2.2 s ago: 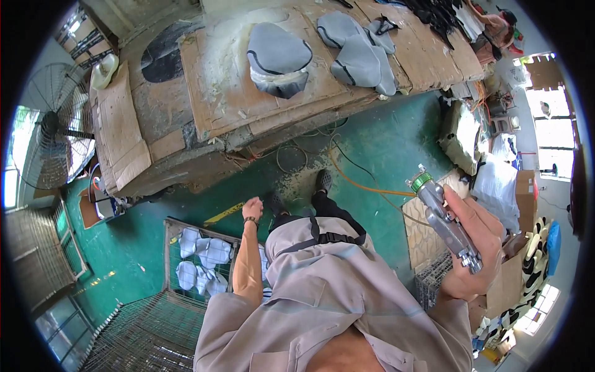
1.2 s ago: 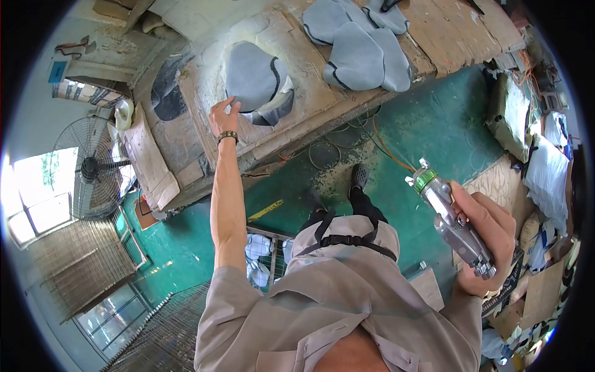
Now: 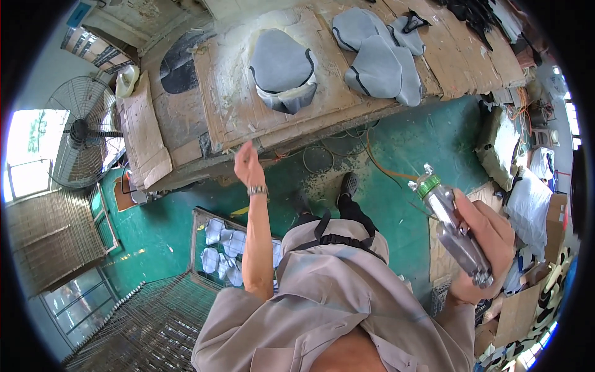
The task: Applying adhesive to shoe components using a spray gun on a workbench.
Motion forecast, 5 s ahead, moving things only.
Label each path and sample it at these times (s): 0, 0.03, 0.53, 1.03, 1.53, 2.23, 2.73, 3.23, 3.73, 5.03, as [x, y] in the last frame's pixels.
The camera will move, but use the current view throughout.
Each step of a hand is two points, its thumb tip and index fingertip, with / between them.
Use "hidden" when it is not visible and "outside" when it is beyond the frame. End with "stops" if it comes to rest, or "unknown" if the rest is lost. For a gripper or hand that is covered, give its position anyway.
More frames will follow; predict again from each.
metal spray gun with green collar: [453, 228] [452, 233] [466, 245] [474, 243] [478, 222] [491, 211] [499, 201] [461, 191] [327, 258] [449, 237]
gray fabric shoe upper with black trim: [281, 61] [281, 61] [281, 61] [286, 58] outside [426, 74] stops
left hand: [254, 147]/[249, 141] [254, 140]/[250, 134] [265, 79]/[262, 72] [267, 58]/[264, 53] outside [427, 104]/[430, 94] [270, 235]/[269, 235] [279, 211]/[281, 209] [273, 219]/[275, 218] [264, 84]/[256, 75]
right hand: [445, 243]/[460, 195] [446, 241]/[462, 193] [468, 258]/[474, 220] [468, 258]/[482, 214] [476, 241]/[485, 199] [488, 226]/[498, 194] [495, 216]/[504, 171] [459, 210]/[463, 156] [339, 265]/[330, 200] [449, 252]/[460, 195]

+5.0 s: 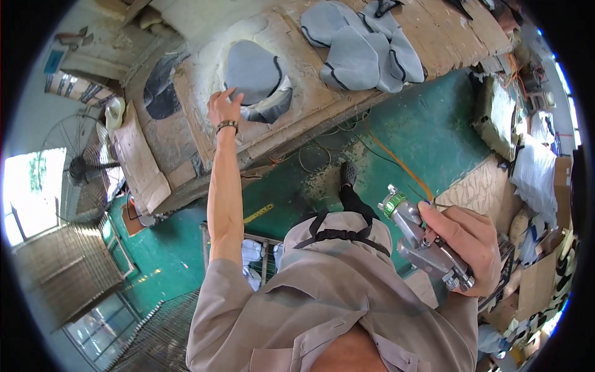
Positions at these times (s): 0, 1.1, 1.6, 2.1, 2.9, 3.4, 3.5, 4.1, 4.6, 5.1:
metal spray gun with green collar: [425, 242] [445, 192] [429, 222] [477, 189] [362, 146] [253, 135] [254, 137] [330, 157] [391, 207] [246, 248]
gray fabric shoe upper with black trim: [253, 72] [253, 72] [253, 72] [253, 72] [165, 106] [167, 95] stops
left hand: [241, 97]/[232, 89] [252, 189]/[246, 183] [234, 138]/[228, 131] [239, 95]/[234, 90] [138, 97]/[137, 98] [155, 113]/[156, 111] [163, 120]/[162, 115] [225, 193]/[221, 186] [269, 231]/[271, 230] [257, 215]/[258, 212]
right hand: [428, 255]/[433, 196] [443, 204]/[445, 153] [440, 235]/[432, 187] [477, 210]/[480, 157] [366, 163]/[354, 118] [258, 152]/[250, 109] [254, 153]/[256, 112] [345, 174]/[327, 111] [406, 227]/[390, 161] [263, 258]/[224, 198]

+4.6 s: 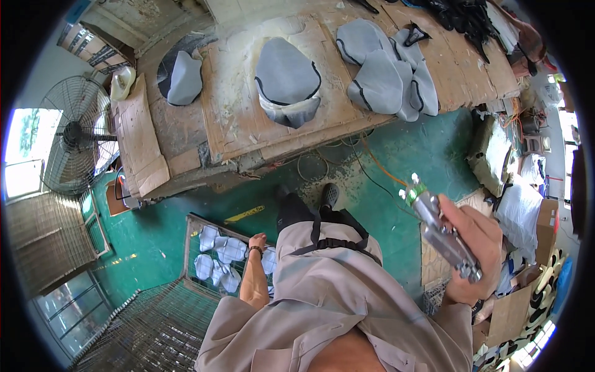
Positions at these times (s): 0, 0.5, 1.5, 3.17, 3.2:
metal spray gun with green collar: [441, 230] [341, 259] [375, 303] [469, 172] [468, 173]
left hand: [263, 235]/[265, 233] [254, 216]/[255, 214] [245, 183]/[244, 180] [267, 95]/[263, 84] [267, 95]/[263, 84]
right hand: [446, 245]/[449, 196] [350, 268]/[342, 210] [375, 313]/[387, 279] [473, 184]/[468, 152] [471, 185]/[466, 152]

